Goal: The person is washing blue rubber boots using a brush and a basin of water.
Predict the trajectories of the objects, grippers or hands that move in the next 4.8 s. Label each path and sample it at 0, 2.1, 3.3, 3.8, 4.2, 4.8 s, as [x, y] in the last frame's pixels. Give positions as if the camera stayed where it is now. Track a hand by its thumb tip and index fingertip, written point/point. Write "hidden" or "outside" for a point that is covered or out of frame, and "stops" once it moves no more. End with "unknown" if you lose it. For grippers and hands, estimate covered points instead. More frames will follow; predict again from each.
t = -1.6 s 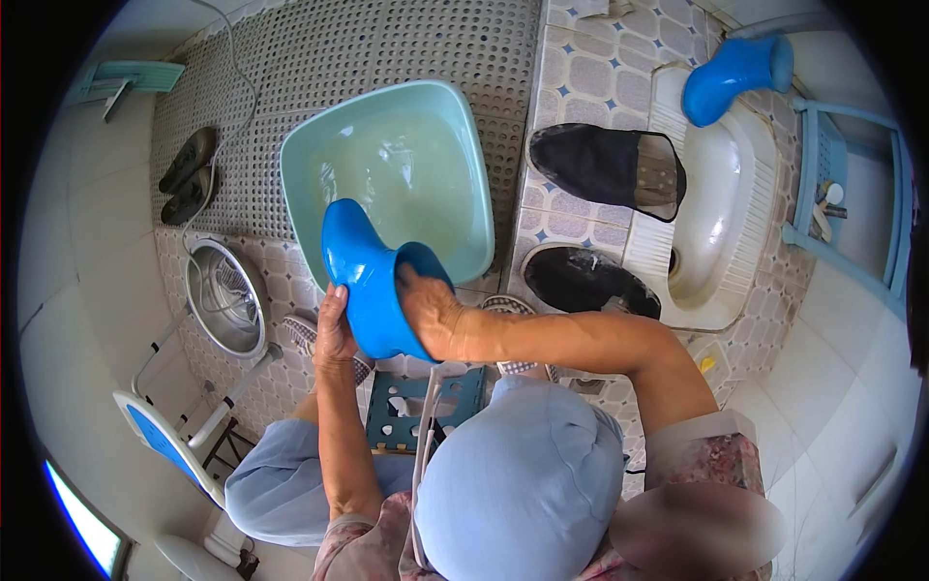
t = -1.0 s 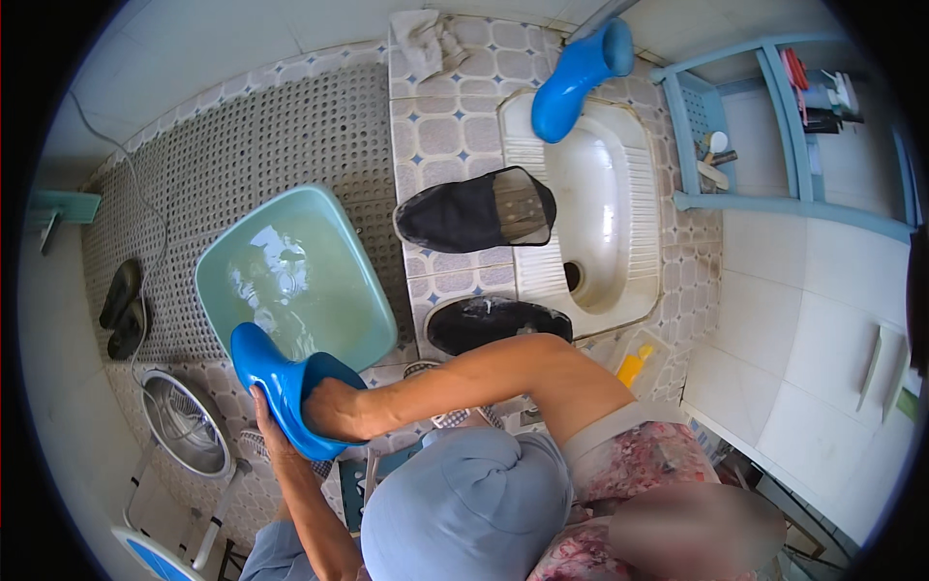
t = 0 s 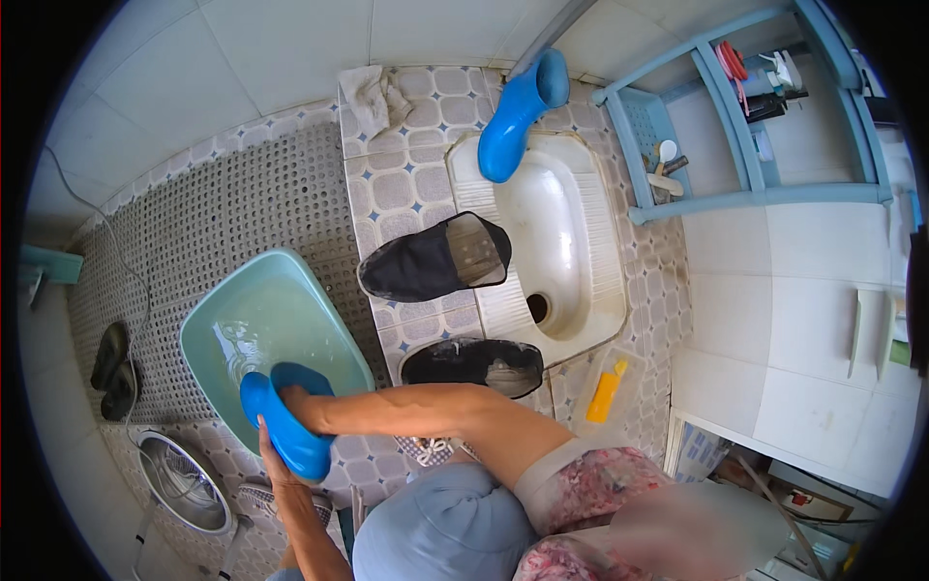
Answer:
blue rubber boot: [286, 424] [291, 414] [287, 426] [287, 406] [285, 402] [288, 417]
left hand: [256, 418]/[281, 400] [260, 408]/[293, 394] [255, 419]/[281, 408] [274, 411]/[288, 401] [268, 407]/[289, 397] [268, 418]/[290, 407]
right hand: [277, 431]/[279, 421] [300, 433]/[289, 421] [293, 434]/[287, 423] [278, 427]/[277, 416] [280, 418]/[289, 413] [282, 432]/[289, 426]

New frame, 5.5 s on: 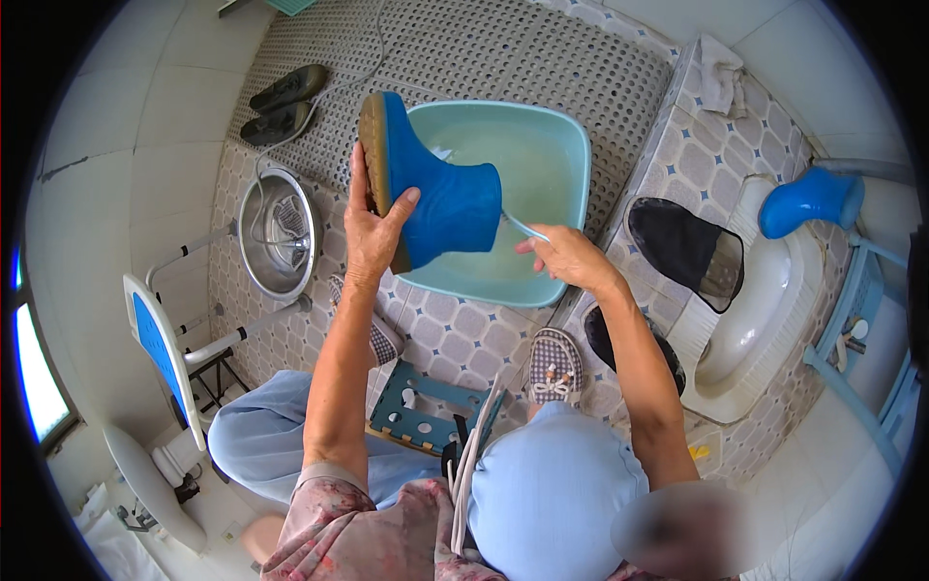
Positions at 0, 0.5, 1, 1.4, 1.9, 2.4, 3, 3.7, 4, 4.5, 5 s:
blue rubber boot: [428, 189] [404, 176] [455, 197] [442, 191] [468, 207] [499, 225] [501, 232] [491, 222] [472, 212] [470, 206] [473, 204]
light blue scrub brush: [525, 229] [536, 166] [525, 164] [544, 175] [533, 175] [467, 191] [481, 168] [506, 191] [468, 196] [451, 258] [468, 262]
left hand: [417, 192]/[365, 148] [408, 193]/[341, 146] [459, 209]/[392, 183] [442, 191]/[388, 159] [450, 197]/[407, 175] [495, 231]/[461, 192] [494, 221]/[475, 198] [470, 210]/[437, 189] [453, 229]/[459, 217] [426, 221]/[450, 221] [434, 224]/[455, 219]
right hand: [533, 242]/[518, 225] [543, 213]/[544, 173] [525, 205]/[538, 177] [536, 209]/[529, 202] [535, 196]/[541, 172] [478, 212]/[468, 192] [482, 190]/[484, 170] [506, 197]/[513, 201] [473, 205]/[463, 214] [464, 282]/[451, 256] [477, 284]/[467, 262]

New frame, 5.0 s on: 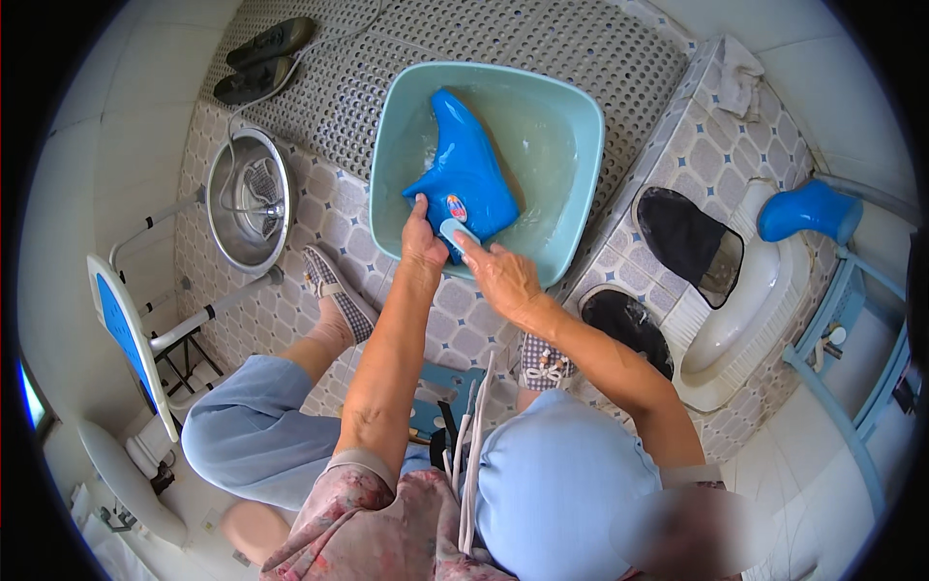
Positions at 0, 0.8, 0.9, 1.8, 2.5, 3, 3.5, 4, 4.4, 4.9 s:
blue rubber boot: [464, 174] [466, 175] [459, 175] [485, 177] [487, 170] [482, 161] [470, 176] [494, 186] [471, 195] [457, 186]
light blue scrub brush: [460, 237] [521, 164] [515, 160] [544, 144] [487, 171] [473, 163] [486, 113] [503, 121] [475, 180] [513, 168]
left hand: [421, 193]/[444, 188] [443, 210]/[430, 214] [418, 201]/[419, 206] [474, 201]/[458, 196] [487, 187]/[482, 179] [426, 165]/[471, 159] [457, 174]/[473, 176] [479, 183]/[491, 183] [479, 221]/[471, 213] [456, 214]/[453, 193]
right hand: [469, 260]/[458, 237] [521, 177]/[523, 158] [513, 176]/[515, 158] [541, 159]/[543, 144] [493, 201]/[488, 174] [484, 182]/[475, 169] [494, 136]/[482, 114] [516, 152]/[502, 131] [485, 200]/[479, 180] [501, 188]/[516, 166]

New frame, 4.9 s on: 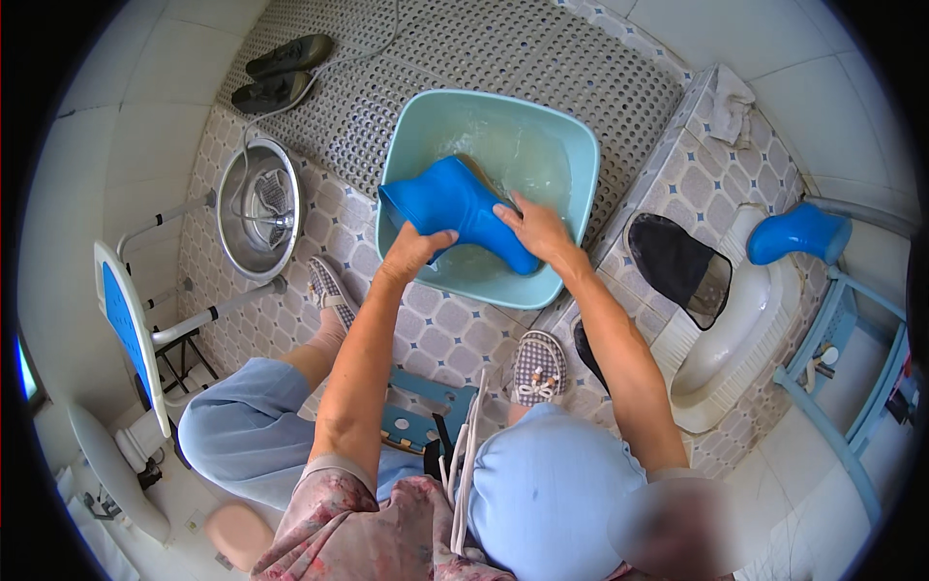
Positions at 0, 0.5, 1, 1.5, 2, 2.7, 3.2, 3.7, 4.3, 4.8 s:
blue rubber boot: [459, 208] [468, 207] [463, 201] [459, 208] [460, 188] [486, 215] [530, 248] [520, 273] [506, 194] [480, 197]
light blue scrub brush: [512, 193] [538, 167] [492, 153] [488, 144] [426, 190] [491, 162] [546, 195] [542, 181] [538, 164] [530, 196]
left hand: [457, 235]/[455, 215] [416, 176]/[445, 176] [427, 179]/[456, 178] [431, 186]/[454, 187] [453, 212]/[453, 200] [487, 235]/[483, 221] [525, 300]/[545, 270] [486, 309]/[517, 300] [482, 231]/[481, 235] [436, 204]/[435, 213]
right hand: [500, 211]/[516, 191] [533, 178]/[538, 165] [497, 176]/[494, 154] [497, 168]/[487, 147] [454, 217]/[442, 190] [513, 164]/[505, 159] [563, 187]/[555, 215] [551, 236]/[520, 258] [516, 209]/[552, 161] [499, 208]/[534, 190]

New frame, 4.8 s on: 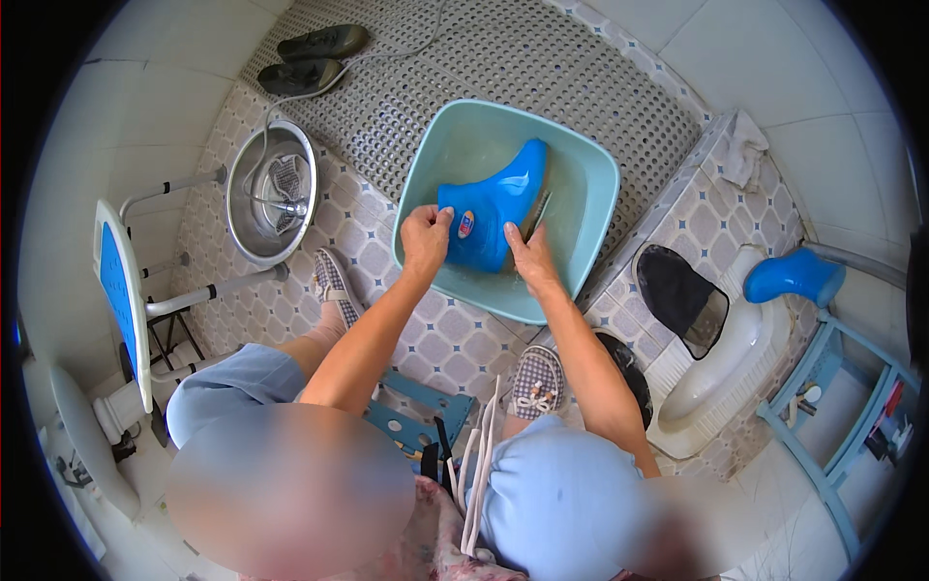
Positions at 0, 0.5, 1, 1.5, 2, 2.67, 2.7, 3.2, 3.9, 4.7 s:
blue rubber boot: [491, 211] [494, 181] [415, 160] [481, 155] [477, 195] [523, 241] [520, 241] [493, 251] [444, 237] [425, 229]
light blue scrub brush: [539, 215] [520, 193] [470, 140] [553, 137] [507, 253] hidden hidden hidden [520, 305] [491, 290]
left hand: [447, 213]/[445, 221] [461, 258]/[466, 248] [499, 167]/[509, 157] [459, 183]/[456, 161] [455, 213]/[455, 203] [505, 240]/[489, 215] [491, 222]/[471, 198] [461, 210]/[478, 224] [402, 199]/[430, 202] [379, 190]/[408, 195]
right hand: [507, 224]/[542, 209] [520, 208]/[494, 195] [508, 197]/[494, 116] [518, 171]/[534, 126] [539, 268]/[529, 252] [525, 248]/[516, 244] [522, 250]/[514, 245] [504, 286]/[507, 289] [527, 321]/[528, 280] [485, 308]/[476, 293]

